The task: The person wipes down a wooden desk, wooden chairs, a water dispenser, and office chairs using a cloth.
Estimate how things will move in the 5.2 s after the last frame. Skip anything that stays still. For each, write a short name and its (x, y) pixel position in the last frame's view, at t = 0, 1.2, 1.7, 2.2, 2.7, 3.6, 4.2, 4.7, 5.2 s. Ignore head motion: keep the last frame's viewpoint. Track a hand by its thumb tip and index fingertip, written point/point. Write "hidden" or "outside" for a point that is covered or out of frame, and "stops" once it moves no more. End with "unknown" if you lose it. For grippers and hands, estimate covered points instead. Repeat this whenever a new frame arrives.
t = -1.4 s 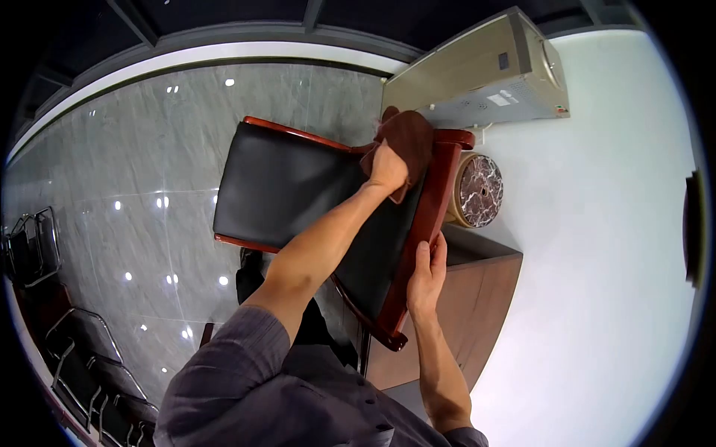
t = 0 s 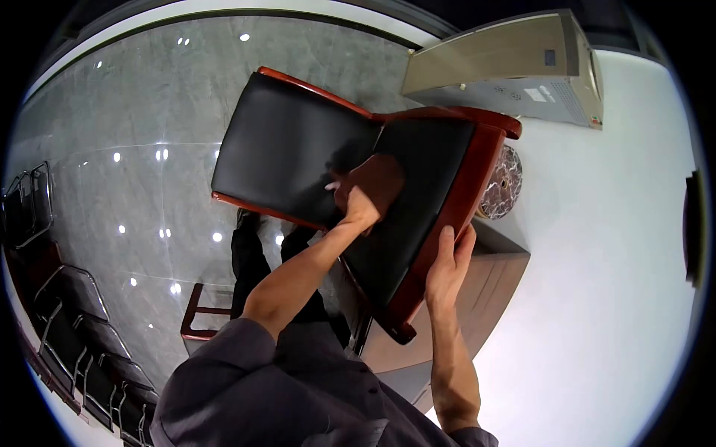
brown cleaning cloth: (373, 184) (344, 118) (319, 193) (280, 94) (239, 146) (277, 95) (205, 179) (320, 230) (246, 254)
left hand: (382, 190)/(384, 181) (365, 134)/(367, 123) (317, 234)/(325, 229) (281, 103)/(284, 87) (245, 163)/(247, 148) (282, 98)/(284, 80) (204, 186)/(209, 188) (318, 225)/(316, 230) (250, 242)/(253, 241)
right hand: (451, 226)/(452, 215) (437, 234)/(454, 218) (436, 234)/(457, 220) (438, 233)/(456, 221) (435, 229)/(457, 220) (436, 227)/(454, 222) (435, 232)/(458, 219) (433, 230)/(451, 218) (431, 232)/(464, 226)

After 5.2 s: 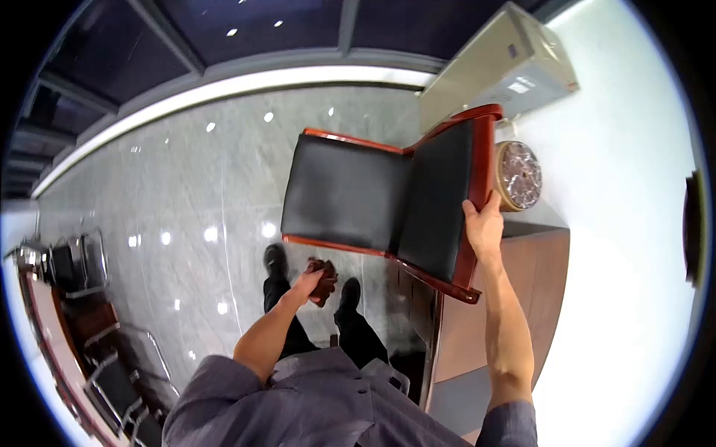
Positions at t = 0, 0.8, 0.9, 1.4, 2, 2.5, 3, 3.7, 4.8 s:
brown cleaning cloth: (322, 280) (183, 201) (193, 188) (274, 76) (386, 31) (495, 35) (535, 193) (518, 206) (576, 60)
left hand: (325, 267)/(326, 270) (170, 186)/(185, 188) (179, 171)/(192, 174) (266, 62)/(278, 69) (394, 21)/(396, 34) (476, 19)/(504, 28) (500, 87)/(507, 95) (511, 151)/(519, 150) (544, 38)/(549, 32)
right hand: (469, 201)/(491, 190) (467, 198)/(491, 207) (469, 198)/(492, 208) (468, 198)/(494, 213) (464, 141)/(495, 151) (506, 47)/(505, 54) (522, 181)/(530, 184) (524, 203)/(523, 217) (569, 64)/(575, 63)

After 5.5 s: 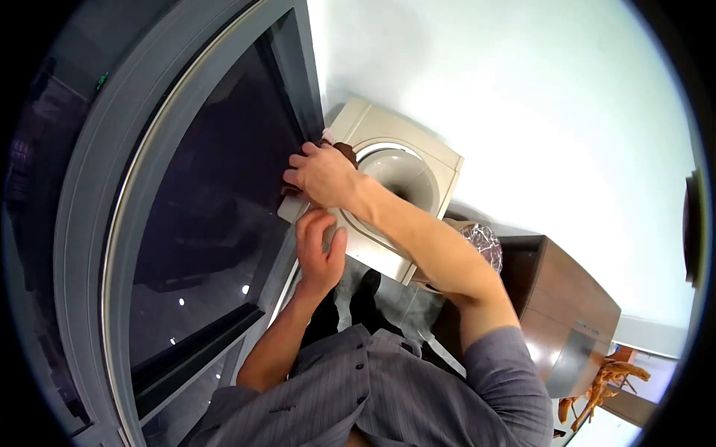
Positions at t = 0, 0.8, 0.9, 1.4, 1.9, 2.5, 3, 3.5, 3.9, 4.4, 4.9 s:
brown cleaning cloth: (330, 162) (317, 222) (339, 239) (426, 256) (419, 267) (338, 260) (433, 429) (352, 440) outside outside outside
water dispenser funnel collar: (394, 186) (396, 193) (396, 193) (396, 193) (390, 193) (394, 200) (394, 200) (394, 200) hidden hidden hidden
left hand: (341, 233)/(331, 217) (279, 220)/(272, 209) (295, 216)/(286, 201) (355, 221)/(354, 189) (372, 230)/(375, 207) (363, 209)/(357, 183) (361, 332)/(368, 324) (363, 433)/(358, 431) outside outside outside
right hand: (305, 181)/(298, 176) (302, 251)/(298, 237) (329, 272)/(323, 255) (439, 259)/(446, 242) (431, 268)/(430, 254) (359, 259)/(352, 250) (431, 443)/(432, 418) outside/(367, 440) outside outside outside

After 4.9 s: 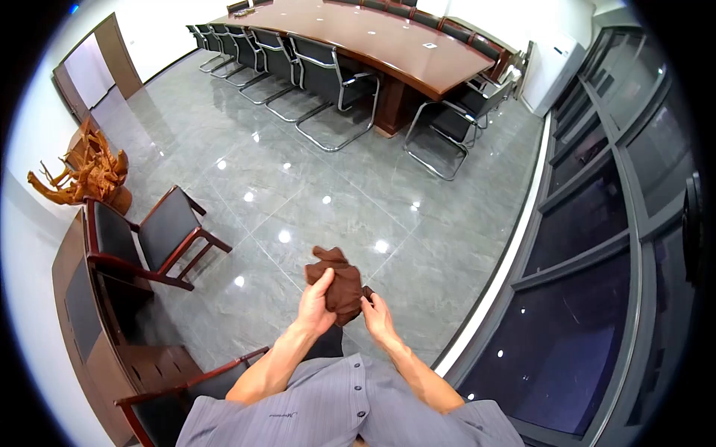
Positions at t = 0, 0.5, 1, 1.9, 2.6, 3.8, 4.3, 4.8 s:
brown cleaning cloth: (338, 286) (373, 172) (371, 100) (360, 43) (377, 59) (306, 111) (334, 107) (268, 88)
black mesh office chair: (330, 82) (330, 82) (330, 82) (330, 82) (318, 86) (281, 127) stops
left hand: (327, 270)/(339, 264) (396, 190)/(403, 172) (358, 103)/(355, 92) (326, 44)/(320, 54) (312, 51)/(310, 54) (256, 84)/(255, 89) (255, 85)/(251, 93) (235, 84)/(246, 89)
right hand: (362, 295)/(363, 298) (381, 178)/(371, 176) (354, 103)/(353, 91) (350, 42)/(351, 43) (369, 60)/(366, 58) (301, 111)/(299, 108) (326, 110)/(325, 112) (266, 92)/(259, 90)

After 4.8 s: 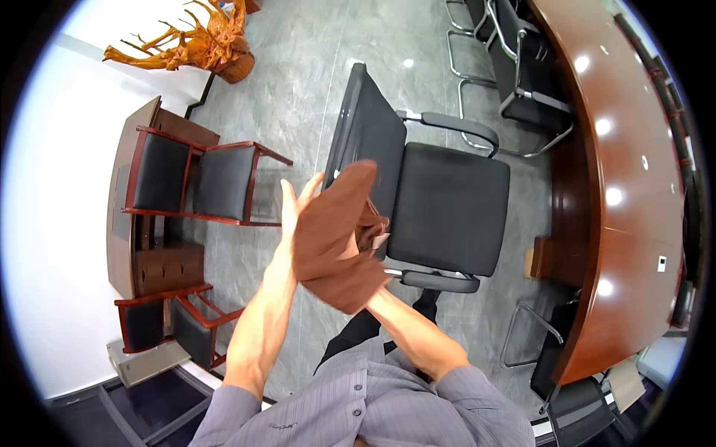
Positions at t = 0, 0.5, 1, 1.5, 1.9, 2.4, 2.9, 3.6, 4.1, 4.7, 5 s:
brown cleaning cloth: (340, 238) (375, 140) (360, 198) (407, 187) (407, 208) (411, 119) (438, 105) (494, 143) (455, 156) (443, 154) (494, 169)
left hand: (283, 179)/(324, 174) (344, 191)/(336, 184) (339, 189)/(335, 181) (338, 189)/(333, 187) (339, 188)/(334, 187) (338, 190)/(332, 188) (338, 189)/(333, 188) (334, 190)/(326, 188) (330, 196)/(325, 194) (326, 192)/(317, 189) (327, 193)/(317, 187)
right hand: (316, 260)/(310, 240) (363, 128)/(374, 109) (356, 174)/(360, 159) (392, 186)/(396, 182) (392, 186)/(394, 185) (391, 103)/(396, 105) (414, 113)/(415, 106) (508, 136)/(508, 141) (432, 155)/(438, 151) (451, 166)/(448, 158) (482, 182)/(489, 178)

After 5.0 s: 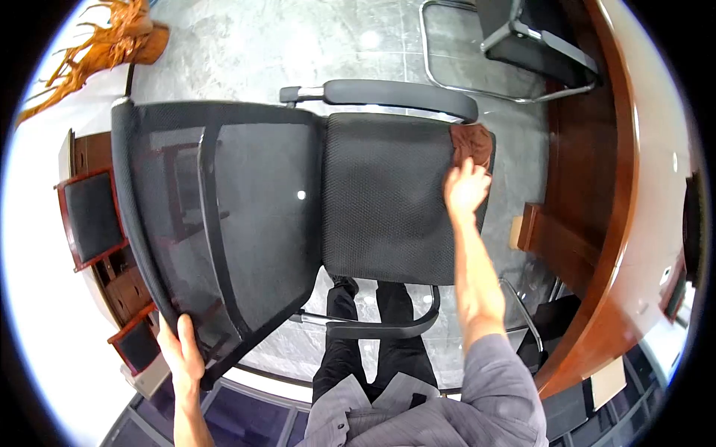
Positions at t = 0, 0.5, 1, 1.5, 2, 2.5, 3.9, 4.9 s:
brown cleaning cloth: (471, 149) (353, 180) (333, 243) (410, 252) (456, 264) (464, 260) (508, 327) hidden
left hand: (182, 317)/(175, 295) (276, 352)/(251, 335) (385, 342)/(368, 326) (382, 337)/(370, 325) (381, 337)/(365, 329) (381, 336)/(362, 330) (418, 341)/(402, 321) unknown
right hand: (451, 170)/(462, 162) (375, 203)/(371, 191) (341, 272)/(334, 267) (395, 274)/(395, 257) (468, 272)/(465, 262) (471, 255)/(473, 250) (526, 311)/(501, 305) unknown

